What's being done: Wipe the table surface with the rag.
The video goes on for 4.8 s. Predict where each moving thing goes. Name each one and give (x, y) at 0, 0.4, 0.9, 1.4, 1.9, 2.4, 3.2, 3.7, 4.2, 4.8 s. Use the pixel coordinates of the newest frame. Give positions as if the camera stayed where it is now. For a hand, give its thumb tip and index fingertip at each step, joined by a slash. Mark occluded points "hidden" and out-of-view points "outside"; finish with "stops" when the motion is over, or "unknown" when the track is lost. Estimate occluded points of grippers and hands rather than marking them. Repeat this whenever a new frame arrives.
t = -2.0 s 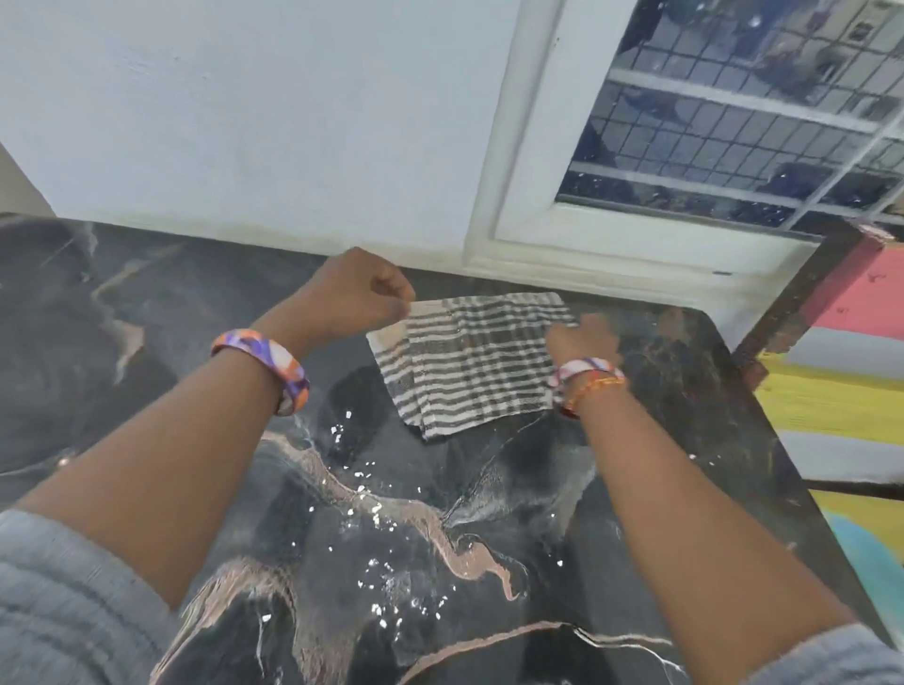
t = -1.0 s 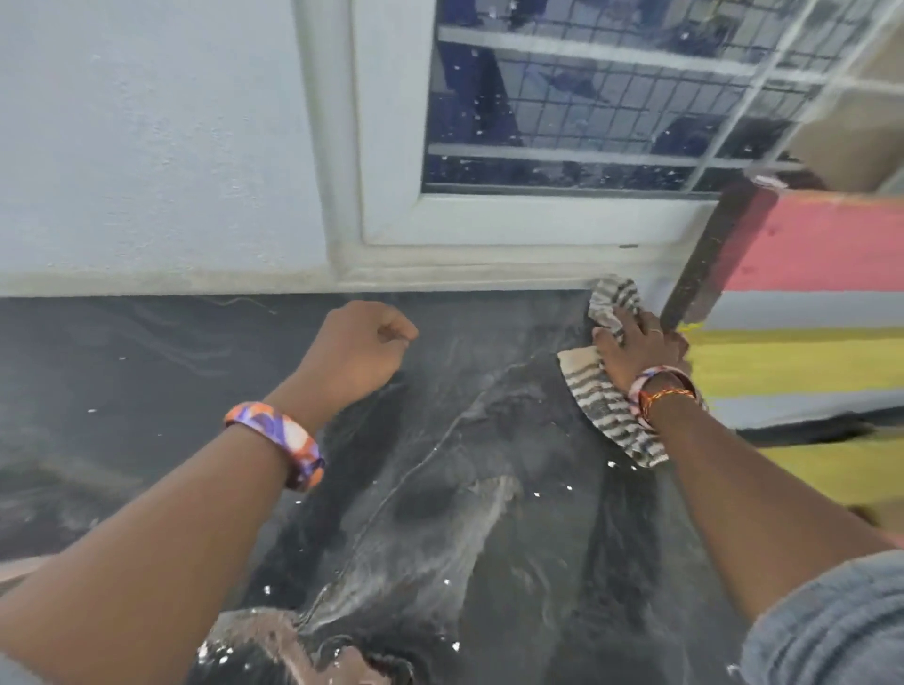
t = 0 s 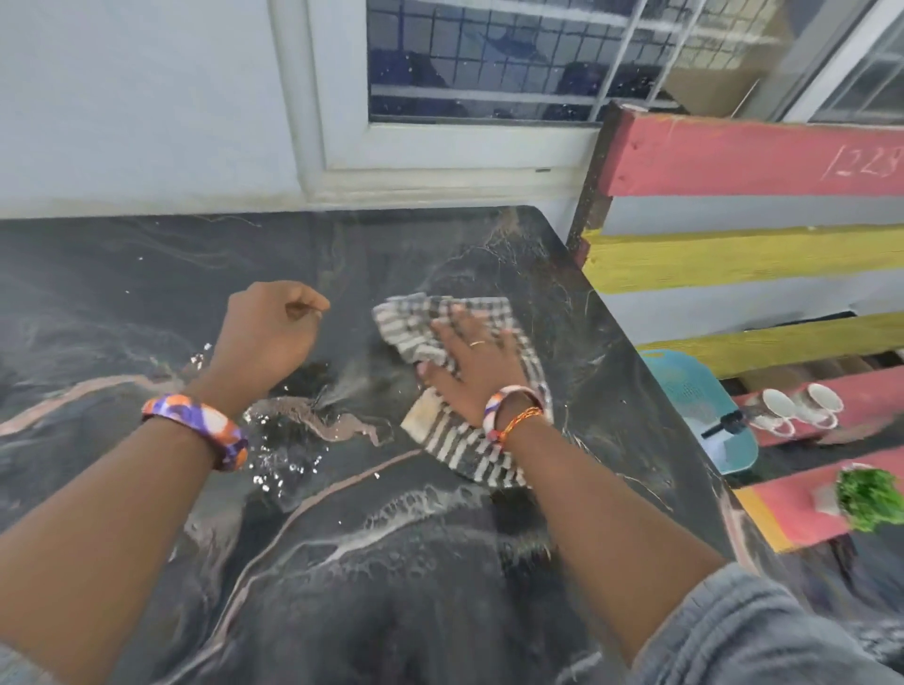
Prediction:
black and white checkered rag: (463, 384) (690, 522) (626, 653) outside outside (621, 575) (251, 446) outside (555, 505) (431, 346)
left hand: (307, 305)/(324, 298) (420, 435)/(441, 421) (281, 640)/(312, 596) outside outside (493, 448)/(484, 417) outside outside (376, 439)/(382, 445) (281, 326)/(294, 322)
right hand: (425, 362)/(435, 314) (658, 477)/(681, 435) (575, 643)/(590, 564) outside outside (619, 547)/(642, 487) (239, 424)/(245, 386) outside/(12, 395) (584, 445)/(595, 429) (422, 337)/(419, 304)

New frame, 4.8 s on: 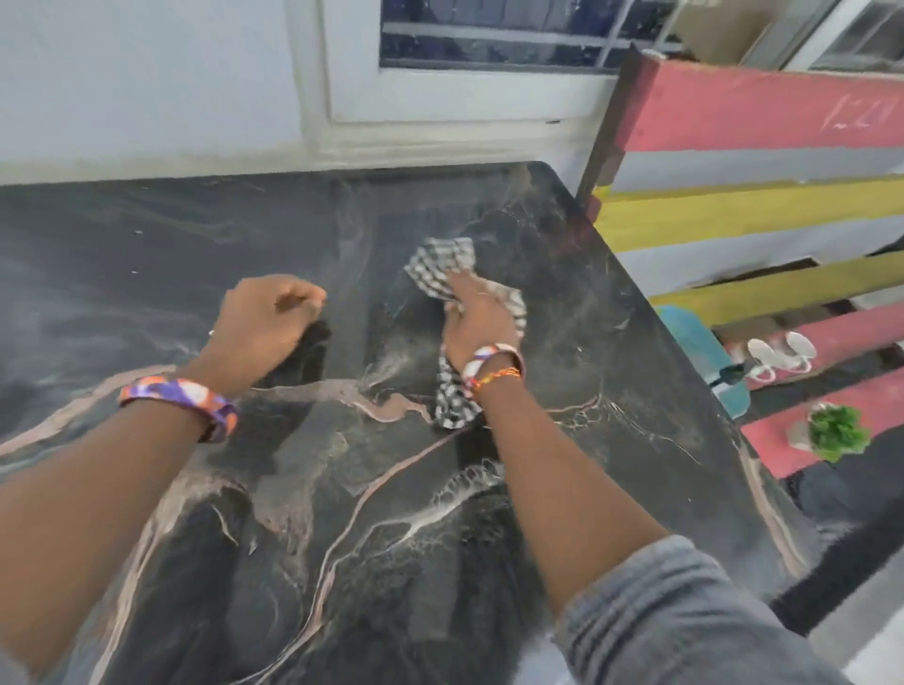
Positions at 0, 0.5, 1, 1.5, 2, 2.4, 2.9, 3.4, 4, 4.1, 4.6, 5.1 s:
black and white checkered rag: (463, 318) (485, 328) (710, 480) (362, 355) (548, 328) (541, 219) (291, 231) (58, 326) (277, 227) (277, 246) (263, 273) (434, 299)
left hand: (315, 305)/(325, 299) (326, 298)/(343, 290) (505, 343)/(515, 344) (291, 314)/(301, 307) (339, 281)/(373, 277) (327, 233)/(353, 232) (187, 212)/(211, 191) (6, 205)/(20, 207) (209, 128)/(215, 156) (214, 157)/(221, 176) (152, 216)/(141, 199) (157, 275)/(161, 264)
right hand: (456, 309)/(447, 274) (506, 310)/(521, 279) (708, 455)/(772, 464) (371, 332)/(350, 299) (571, 308)/(590, 283) (536, 194)/(564, 187) (262, 200)/(255, 168) (21, 268)/(4, 266) (402, 242)/(378, 229) (403, 229)/(382, 211) (220, 250)/(210, 209) (415, 281)/(416, 246)

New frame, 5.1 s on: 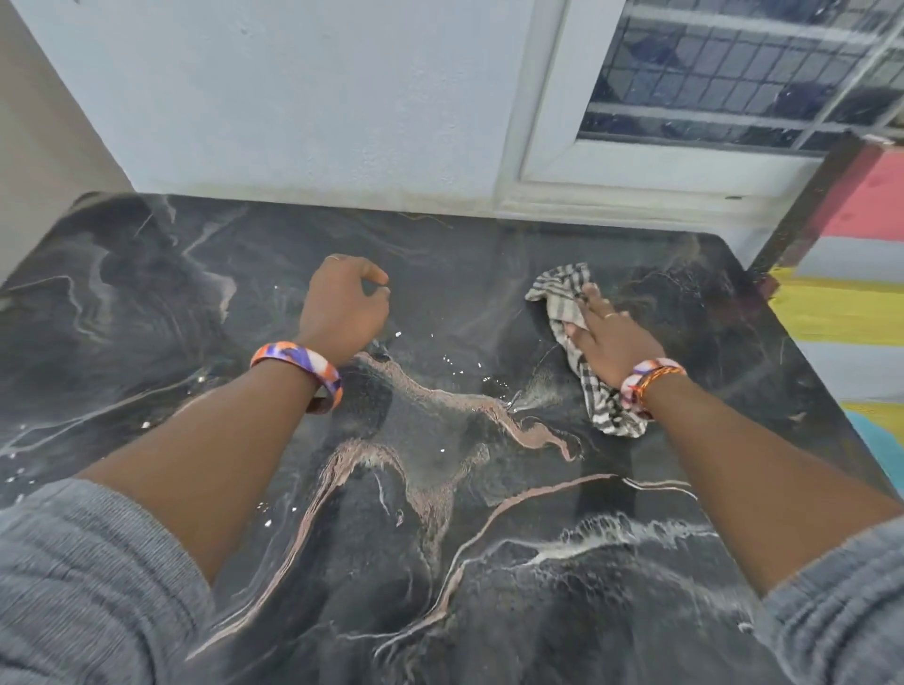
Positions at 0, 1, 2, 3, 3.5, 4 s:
black and white checkered rag: (586, 346) (415, 570) outside outside outside (211, 550)
left hand: (379, 281)/(380, 273) (100, 494)/(139, 484) (215, 570)/(244, 539) outside outside outside
right hand: (573, 325)/(577, 295) (407, 572)/(413, 519) outside outside outside (178, 529)/(224, 468)

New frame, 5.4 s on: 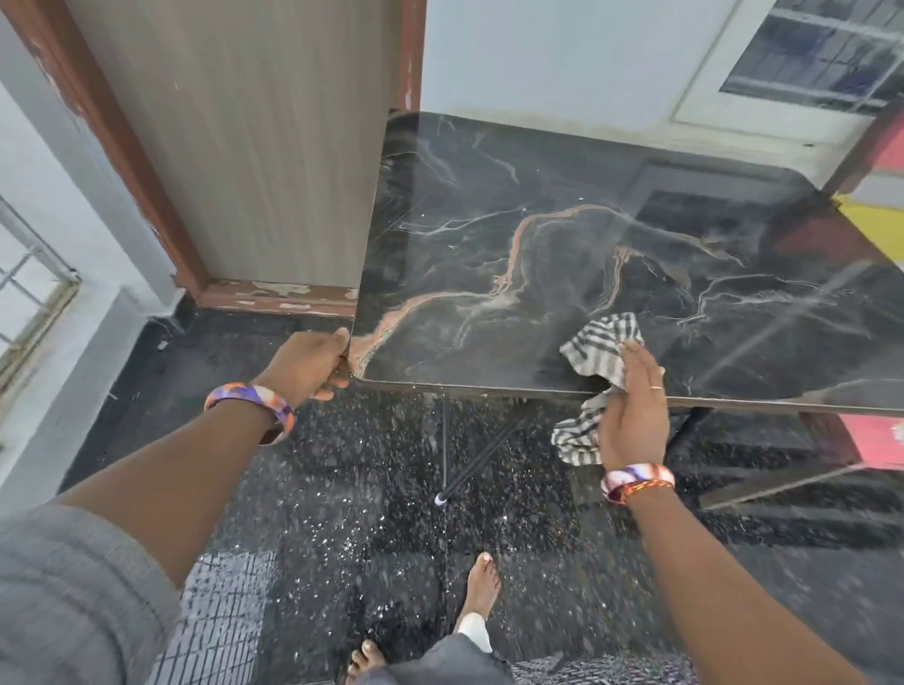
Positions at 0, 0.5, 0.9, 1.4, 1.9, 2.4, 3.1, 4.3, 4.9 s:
black and white checkered rag: (600, 384) (393, 365) (302, 390) (469, 284) (745, 183) (738, 194) (694, 211) (754, 256) (833, 274)
left hand: (348, 327)/(356, 359) (297, 332)/(313, 360) (267, 294)/(279, 330) (487, 182)/(482, 187) (571, 126)/(571, 153) (602, 176)/(592, 195) (691, 155)/(668, 167) (652, 190)/(627, 208) (706, 214)/(699, 222)
right hand: (625, 398)/(616, 352) (403, 390)/(380, 354) (324, 315)/(314, 307) (450, 259)/(490, 208) (760, 94)/(735, 128) (735, 155)/(733, 160) (745, 161)/(725, 171) (790, 255)/(771, 238) (828, 268)/(864, 271)

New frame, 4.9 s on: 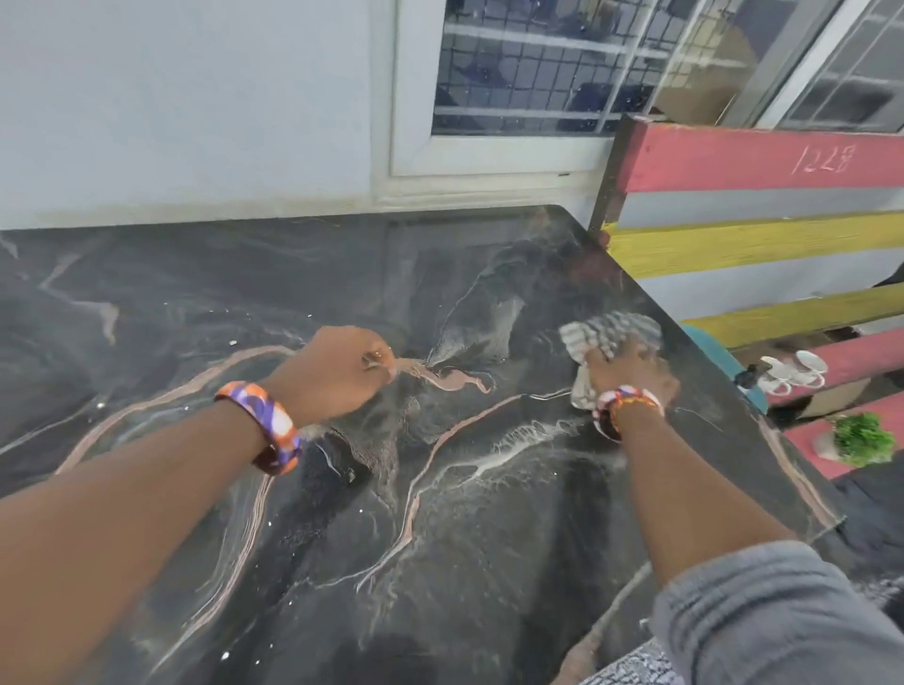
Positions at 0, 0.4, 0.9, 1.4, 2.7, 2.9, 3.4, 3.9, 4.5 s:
black and white checkered rag: (605, 353) (333, 411) (449, 452) (12, 684) outside outside (89, 659) outside hidden
left hand: (393, 351)/(396, 355) (284, 283)/(269, 329) (86, 399)/(83, 438) outside outside outside outside outside outside
right hand: (595, 351)/(635, 341) (349, 399)/(332, 357) (446, 478)/(463, 424) outside/(41, 603) outside outside outside/(121, 608) outside unknown

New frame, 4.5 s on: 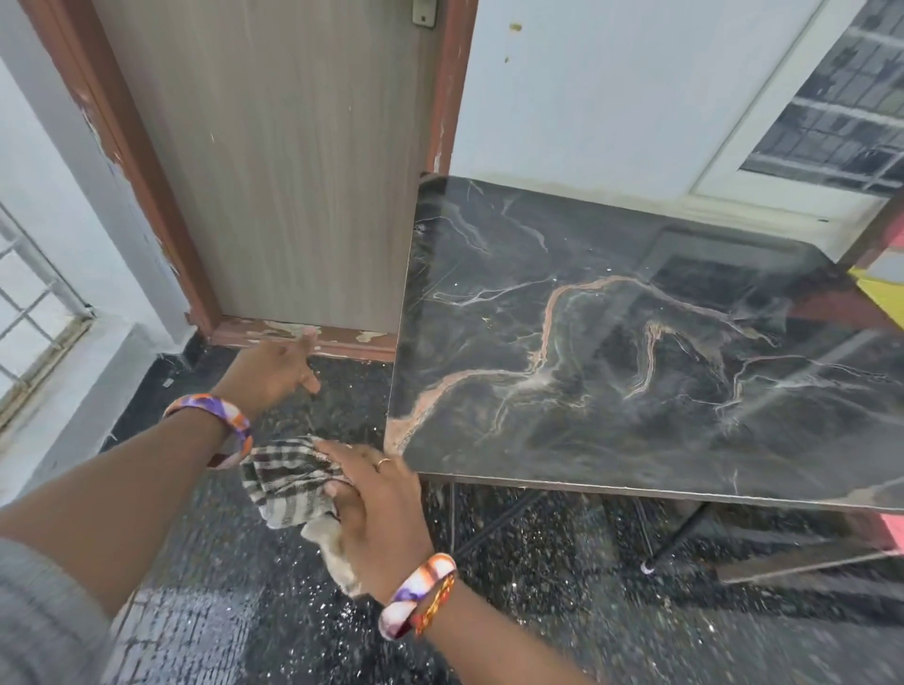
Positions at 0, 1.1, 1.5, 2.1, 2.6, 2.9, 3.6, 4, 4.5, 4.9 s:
black and white checkered rag: (304, 497) (614, 248) (608, 229) (542, 205) (441, 214) (647, 251) (481, 252) (452, 237) (445, 231) (410, 291)
left hand: (315, 329)/(321, 389) (495, 233)/(501, 230) (494, 224)/(496, 220) (448, 205)/(446, 197) (405, 214)/(408, 196) (462, 225)/(466, 198) (380, 267)/(377, 267) (358, 286)/(352, 293) (362, 299)/(376, 300) (354, 302)/(370, 302)
right hand: (344, 488)/(308, 437) (618, 262)/(620, 237) (622, 215)/(628, 200) (532, 203)/(549, 195) (444, 199)/(432, 187) (654, 238)/(653, 229) (482, 263)/(485, 241) (453, 217)/(453, 210) (457, 244)/(451, 220) (407, 273)/(397, 251)

